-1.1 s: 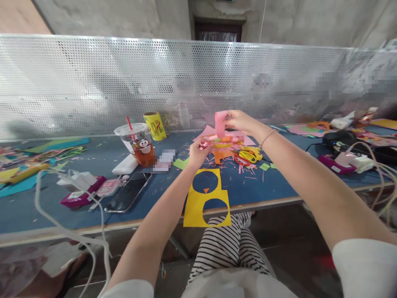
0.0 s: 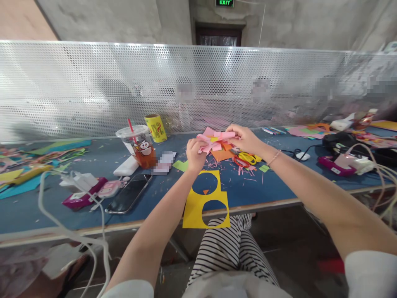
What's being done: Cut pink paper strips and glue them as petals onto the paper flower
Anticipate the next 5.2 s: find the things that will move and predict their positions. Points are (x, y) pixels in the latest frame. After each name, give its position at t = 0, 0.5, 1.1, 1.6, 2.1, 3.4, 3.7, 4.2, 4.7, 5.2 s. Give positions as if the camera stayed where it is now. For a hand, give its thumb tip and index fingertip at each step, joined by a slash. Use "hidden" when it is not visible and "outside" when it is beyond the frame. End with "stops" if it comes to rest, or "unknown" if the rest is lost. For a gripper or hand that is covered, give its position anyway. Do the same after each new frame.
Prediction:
pink paper flower with yellow center and orange ribbons: (215, 140) (218, 143) (219, 145) (220, 146) (222, 148) (223, 150) (223, 150) (224, 147) (225, 140) (230, 145)
looped pink paper petal: (228, 135) (218, 124) (212, 116) (214, 117) (216, 118) (220, 121) (220, 121) (223, 123) (244, 126) (245, 124)
left hand: (205, 147)/(207, 147) (209, 145)/(206, 144) (210, 144)/(206, 139) (212, 146)/(207, 142) (213, 147)/(208, 143) (214, 148)/(210, 143) (215, 148)/(211, 143) (215, 146)/(211, 144) (215, 154)/(217, 154) (219, 152)/(216, 151)
right hand: (229, 141)/(227, 138) (221, 127)/(222, 130) (218, 119)/(219, 116) (217, 116)/(219, 122) (217, 125)/(214, 124) (222, 126)/(228, 130) (222, 126)/(229, 131) (222, 127)/(224, 129) (239, 136)/(236, 132) (242, 122)/(242, 121)

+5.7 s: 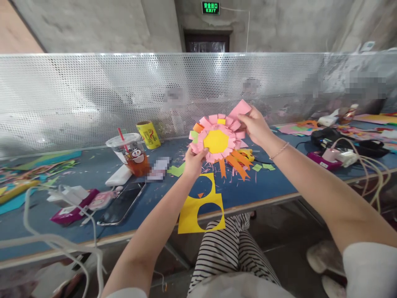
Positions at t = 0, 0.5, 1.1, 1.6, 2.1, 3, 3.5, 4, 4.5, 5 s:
pink paper flower with yellow center and orange ribbons: (216, 141) (212, 139) (216, 141) (220, 146) (217, 146) (213, 144) (221, 158) (223, 160) (222, 161) (216, 158)
looped pink paper petal: (241, 110) (238, 121) (237, 121) (236, 117) (228, 119) (236, 135) (242, 179) (245, 184) (239, 181) (239, 172)
left hand: (208, 149)/(203, 145) (206, 148)/(202, 146) (208, 149)/(203, 146) (210, 152)/(206, 148) (209, 151)/(204, 150) (203, 149)/(199, 147) (208, 161)/(204, 155) (208, 162)/(208, 157) (207, 158)/(209, 156) (203, 156)/(204, 154)
right hand: (235, 115)/(236, 109) (232, 126)/(231, 125) (232, 128)/(228, 128) (233, 121)/(228, 125) (230, 122)/(229, 129) (228, 151)/(222, 143) (242, 178)/(227, 169) (240, 180)/(223, 166) (239, 180)/(220, 166) (232, 176)/(217, 161)

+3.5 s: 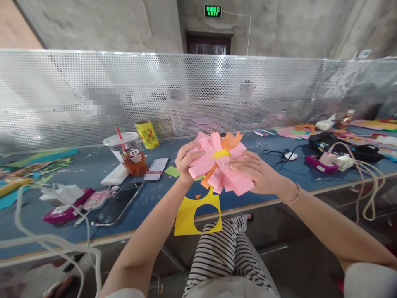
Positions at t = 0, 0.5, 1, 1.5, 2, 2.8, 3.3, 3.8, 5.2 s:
pink paper flower with yellow center and orange ribbons: (220, 159) (223, 161) (221, 162) (215, 159) (214, 159) (216, 158) (217, 153) (217, 151) (214, 156)
looped pink paper petal: (241, 181) (244, 186) (238, 183) (238, 173) (237, 168) (239, 152) (231, 130) (229, 129) hidden
right hand: (241, 179)/(226, 171) (239, 182)/(223, 168) (237, 182)/(220, 168) (230, 178)/(217, 162) (227, 171)/(216, 160) (227, 163)/(221, 155) (223, 148)/(222, 143) (223, 142)/(222, 138) (227, 150)/(223, 146)

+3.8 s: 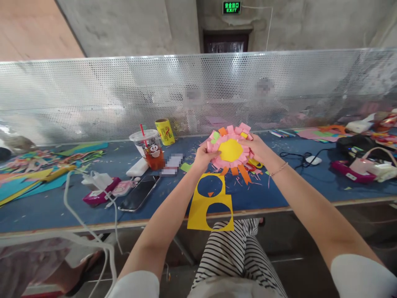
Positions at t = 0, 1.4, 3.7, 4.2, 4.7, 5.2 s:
pink paper flower with yellow center and orange ribbons: (231, 150) (227, 155) (221, 172) stops
red and yellow scissors: (254, 163) hidden (245, 157) (262, 154) (277, 151) (254, 148)
rectangular pink paper sheet: (214, 139) (214, 139) (209, 145) (208, 145) (204, 135) (213, 146)
yellow glue gun: hidden hidden hidden hidden (286, 152) (276, 155)
left hand: (221, 154)/(216, 149) (220, 158)/(218, 151) (200, 159)/(200, 159) (199, 158)/(200, 158) (194, 145)/(197, 143) (199, 152)/(201, 152)
right hand: (237, 141)/(236, 138) (241, 149)/(237, 146) (246, 159)/(249, 159) (261, 158)/(264, 159) (274, 155)/(284, 151) (251, 151)/(254, 150)

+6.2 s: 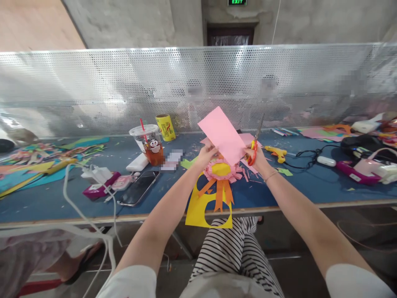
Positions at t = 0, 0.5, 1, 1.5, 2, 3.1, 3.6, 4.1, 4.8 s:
red and yellow scissors: (254, 146) (246, 149) (239, 153) (238, 153) (235, 153) stops
rectangular pink paper sheet: (222, 135) (205, 130) (197, 127) (194, 126) (199, 125) stops
left hand: (219, 147)/(218, 146) (209, 143)/(210, 144) (205, 141)/(207, 143) (202, 139)/(204, 139) (207, 141)/(208, 141) stops

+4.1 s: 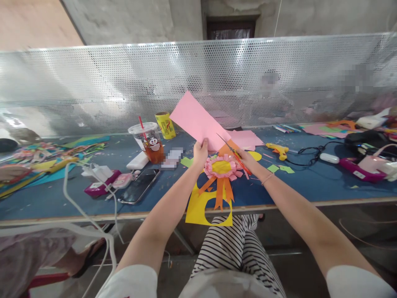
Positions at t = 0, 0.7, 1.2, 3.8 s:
rectangular pink paper sheet: (198, 122) (198, 122) (201, 122) (214, 126)
left hand: (207, 138)/(208, 140) (207, 137)/(208, 139) (210, 138)/(211, 140) (218, 144)/(219, 145)
right hand: (229, 157)/(228, 153) (229, 157)/(234, 161) unknown

